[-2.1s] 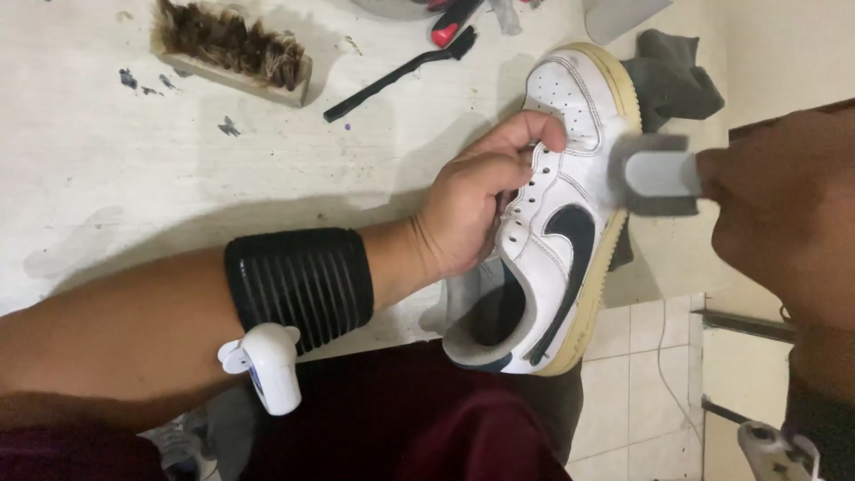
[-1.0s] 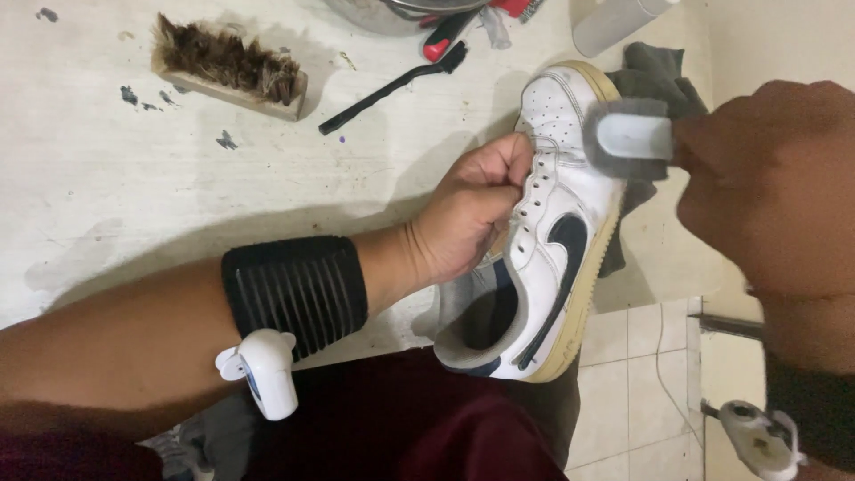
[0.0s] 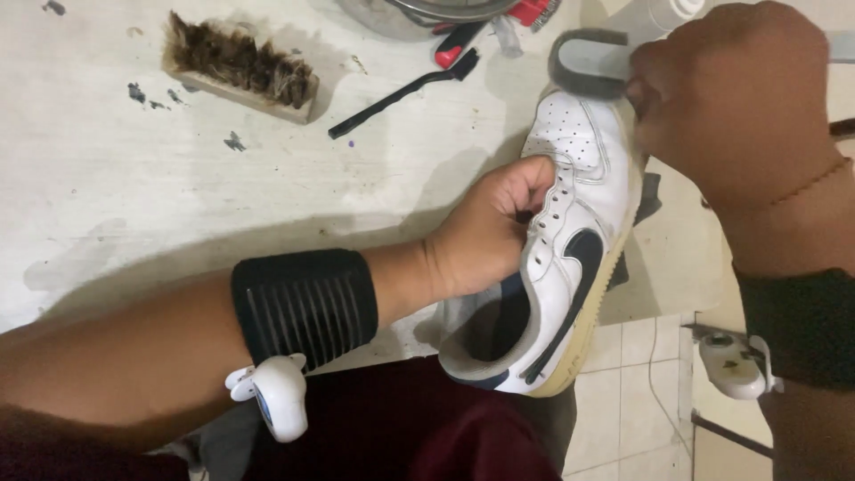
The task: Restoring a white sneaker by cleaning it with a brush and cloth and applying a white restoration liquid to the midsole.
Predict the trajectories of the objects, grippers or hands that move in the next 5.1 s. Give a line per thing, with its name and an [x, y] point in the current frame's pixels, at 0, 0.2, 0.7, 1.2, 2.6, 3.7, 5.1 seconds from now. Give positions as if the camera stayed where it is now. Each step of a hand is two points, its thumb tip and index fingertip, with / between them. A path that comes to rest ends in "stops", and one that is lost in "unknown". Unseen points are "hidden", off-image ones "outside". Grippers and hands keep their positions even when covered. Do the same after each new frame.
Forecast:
white sneaker with dark swoosh: [572, 247] [577, 250] [582, 254] [577, 255] [515, 317] [509, 327] [501, 306]
long-handled gray sponge brush: [601, 61] [653, 153] [642, 169] [715, 132] [715, 199] [640, 246] [660, 238]
left hand: [574, 239]/[557, 223] [553, 241]/[543, 225] [584, 253]/[580, 236] [588, 248]/[596, 238] [538, 329]/[577, 276] [521, 313]/[557, 289] [527, 310]/[560, 280]
right hand: [668, 84]/[668, 94] [750, 173]/[704, 160] [737, 172]/[735, 199] [754, 152]/[735, 150] [754, 213]/[715, 225] [682, 221]/[685, 255] [719, 228]/[690, 264]

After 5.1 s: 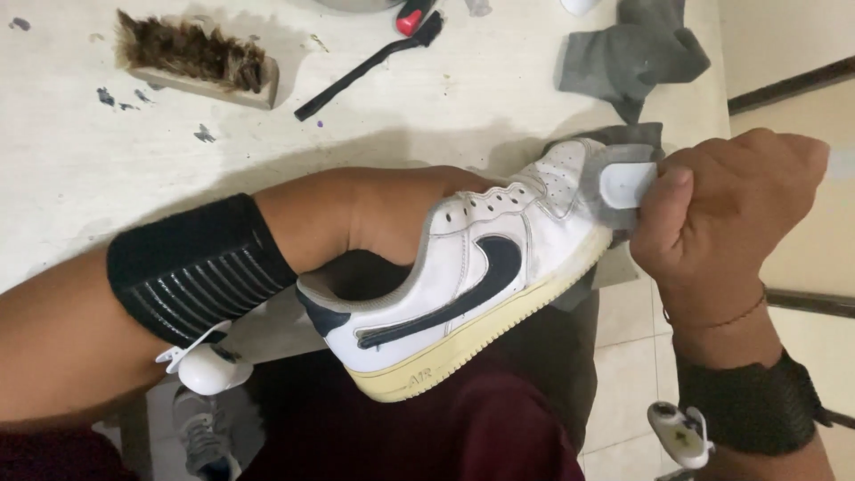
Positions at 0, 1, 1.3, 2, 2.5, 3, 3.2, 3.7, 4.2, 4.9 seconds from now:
long-handled gray sponge brush: [631, 184] [600, 222] [621, 179] [572, 236] [563, 205] [593, 236] [638, 157] [625, 142] [612, 156] [567, 215]
left hand: [497, 274]/[535, 241] [492, 280]/[529, 242] [492, 274]/[523, 247] [492, 276]/[537, 220] [494, 278]/[523, 245] [498, 276]/[532, 239] [500, 278]/[536, 239] [496, 265]/[535, 231] [491, 268]/[529, 237] [491, 271]/[528, 242]
right hand: [687, 165]/[667, 209] [662, 191]/[659, 237] [679, 149]/[663, 200] [631, 209]/[633, 251] [617, 179]/[635, 227] [647, 202]/[652, 255] [693, 131]/[702, 193] [679, 115]/[711, 172] [669, 132]/[691, 186] [628, 184]/[642, 230]

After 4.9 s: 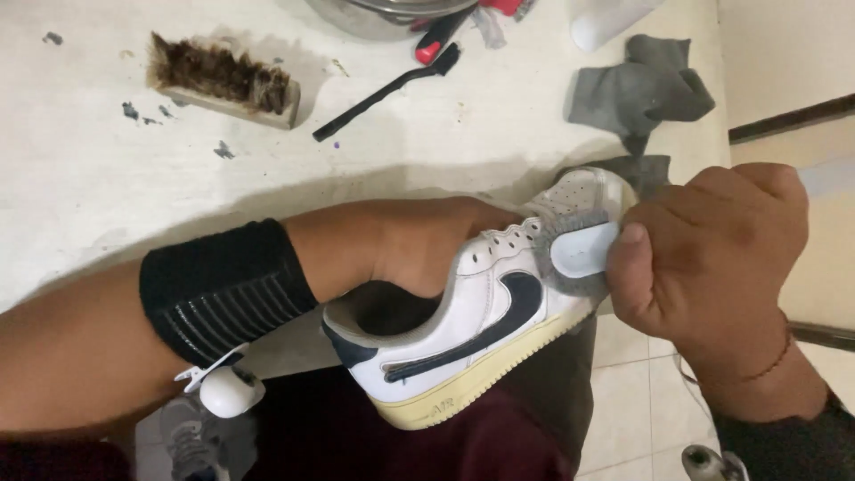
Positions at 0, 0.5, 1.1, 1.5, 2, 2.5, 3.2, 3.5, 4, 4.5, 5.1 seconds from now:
white sneaker with dark swoosh: [492, 305] [489, 298] [479, 295] [486, 299] [481, 292] [477, 308] [458, 306] [470, 295] [480, 293] [485, 291] [494, 293]
long-handled gray sponge brush: [586, 250] [749, 102] [719, 118] [720, 140] stops
gray cloth: [644, 174] [644, 174] [644, 174] [650, 197] [623, 189] [619, 225] [537, 254] [544, 243] [672, 176] [596, 208] [641, 160]
left hand: [501, 295]/[536, 266] [506, 295]/[540, 261] [495, 309]/[543, 240] [496, 308]/[537, 253] [492, 301]/[538, 256] [497, 308]/[539, 266] [479, 285]/[491, 260] [489, 286]/[500, 267] [486, 292]/[527, 256] [496, 286]/[527, 259] [487, 284]/[510, 262]
right hand: [638, 216]/[648, 259] [798, 98]/[793, 164] [709, 172]/[719, 130] [607, 235]/[603, 219] [647, 177]/[625, 169] [591, 305]/[574, 308] [531, 332]/[523, 228] [571, 289]/[532, 219] [734, 168]/[694, 218] [631, 235]/[589, 200] [731, 167]/[694, 218]

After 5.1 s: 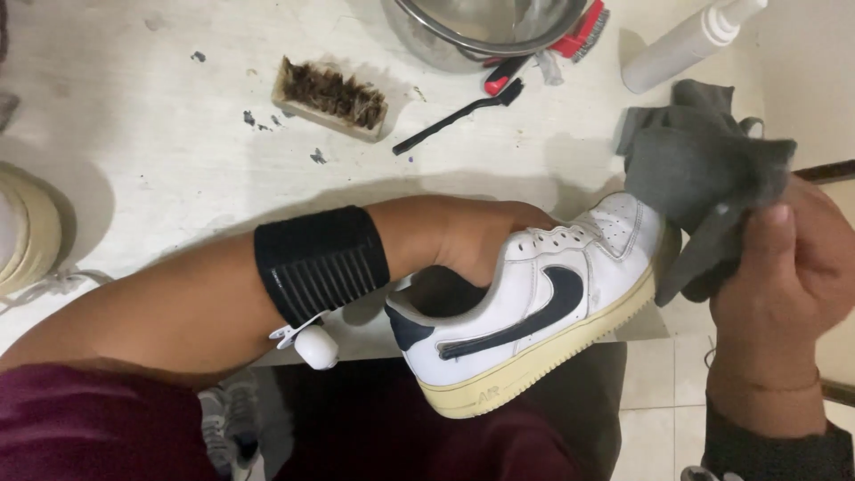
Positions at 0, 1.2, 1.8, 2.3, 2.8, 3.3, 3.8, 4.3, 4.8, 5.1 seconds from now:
white sneaker with dark swoosh: [541, 305] [528, 293] [539, 307] [505, 326] [505, 332] [489, 335] [527, 316] [529, 313] [517, 326] [545, 301]
long-handled gray sponge brush: [752, 128] [761, 151] [675, 241] [498, 313] [500, 309] [483, 325] [546, 278] [534, 273] [506, 299] [540, 248]
gray cloth: [697, 187] [622, 169] stops
left hand: [536, 295]/[558, 278] [527, 289]/[550, 224] [577, 280]/[569, 291] [578, 275]/[548, 280] [581, 290]/[550, 294] [570, 291]/[540, 277] [585, 266]/[551, 274] [578, 274]/[553, 271] [581, 263]/[555, 265] [586, 278]/[558, 276]
right hand: [780, 201]/[742, 248] [738, 185]/[754, 169] [730, 237]/[712, 215] [544, 294]/[577, 275] [556, 272]/[595, 288] [551, 282]/[577, 283] [617, 236]/[630, 248] [615, 227]/[631, 257] [601, 253]/[608, 289] [610, 197]/[626, 217]

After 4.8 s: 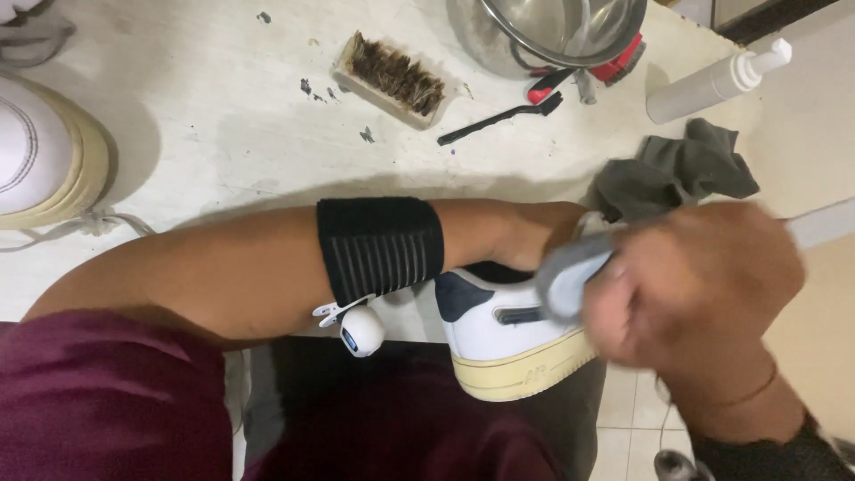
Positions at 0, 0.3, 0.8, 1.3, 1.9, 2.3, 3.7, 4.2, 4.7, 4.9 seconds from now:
white sneaker with dark swoosh: [532, 323] [561, 303] [545, 316] [535, 326] [551, 320] [511, 335] [515, 331] [515, 330] [568, 307] [502, 335]
long-handled gray sponge brush: [580, 281] [617, 238] [594, 261] [581, 273] [604, 240] [564, 299] [563, 301] [557, 298] [628, 254] [534, 305]
left hand: [600, 269]/[576, 269] [603, 284]/[577, 280] [595, 253]/[583, 266] [599, 271]/[584, 273] [596, 261]/[573, 274] [595, 287]/[564, 277] [598, 278]/[571, 275] [605, 251]/[579, 271] [600, 262]/[575, 264] [602, 262]/[575, 270]
right hand: [642, 255]/[644, 291] [662, 203]/[667, 225] [649, 248]/[663, 267] [649, 240]/[640, 272] [649, 222]/[657, 257] [622, 281]/[642, 307] [602, 267]/[623, 298] [603, 264]/[627, 303] [674, 227]/[699, 282] [577, 275]/[601, 314]

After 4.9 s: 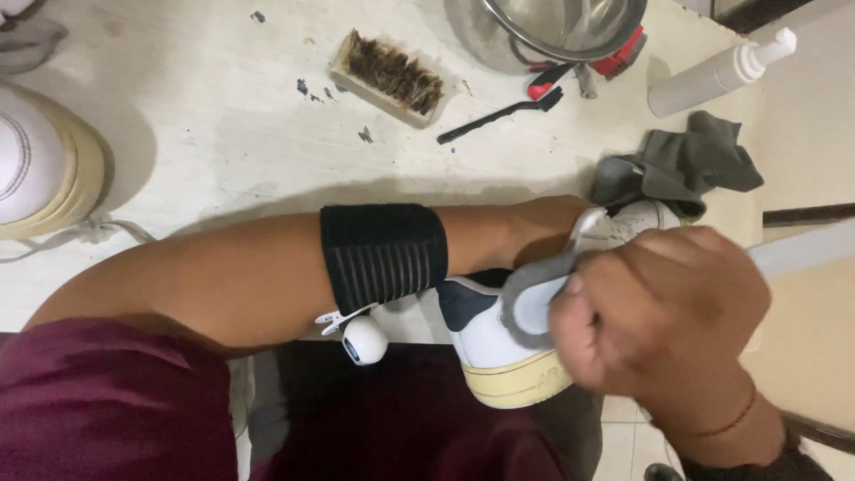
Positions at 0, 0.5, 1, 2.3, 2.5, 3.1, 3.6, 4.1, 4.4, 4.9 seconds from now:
white sneaker with dark swoosh: [508, 334] [571, 304] [540, 323] [566, 313] [578, 305] [521, 338] [571, 322] [564, 326] [519, 345] [542, 341]
long-handled gray sponge brush: [542, 303] [698, 236] [589, 266] [608, 225] [699, 187] [574, 286] [643, 198] [628, 263] [565, 303] [590, 284]
left hand: [608, 260]/[581, 268] [607, 257]/[578, 268] [613, 265]/[593, 268] [589, 240]/[581, 260] [608, 262]/[591, 271] [604, 291]/[585, 286] [600, 278]/[586, 281] [602, 274]/[583, 279] [611, 285]/[583, 281] [600, 289]/[586, 283]
right hand: [586, 273]/[610, 312] [754, 198]/[755, 255] [642, 241]/[668, 284] [652, 183]/[673, 249] [764, 144]/[744, 200] [624, 244]/[640, 283] [704, 157]/[711, 179] [672, 217]/[690, 270] [599, 259]/[631, 297] [633, 242]/[657, 291]

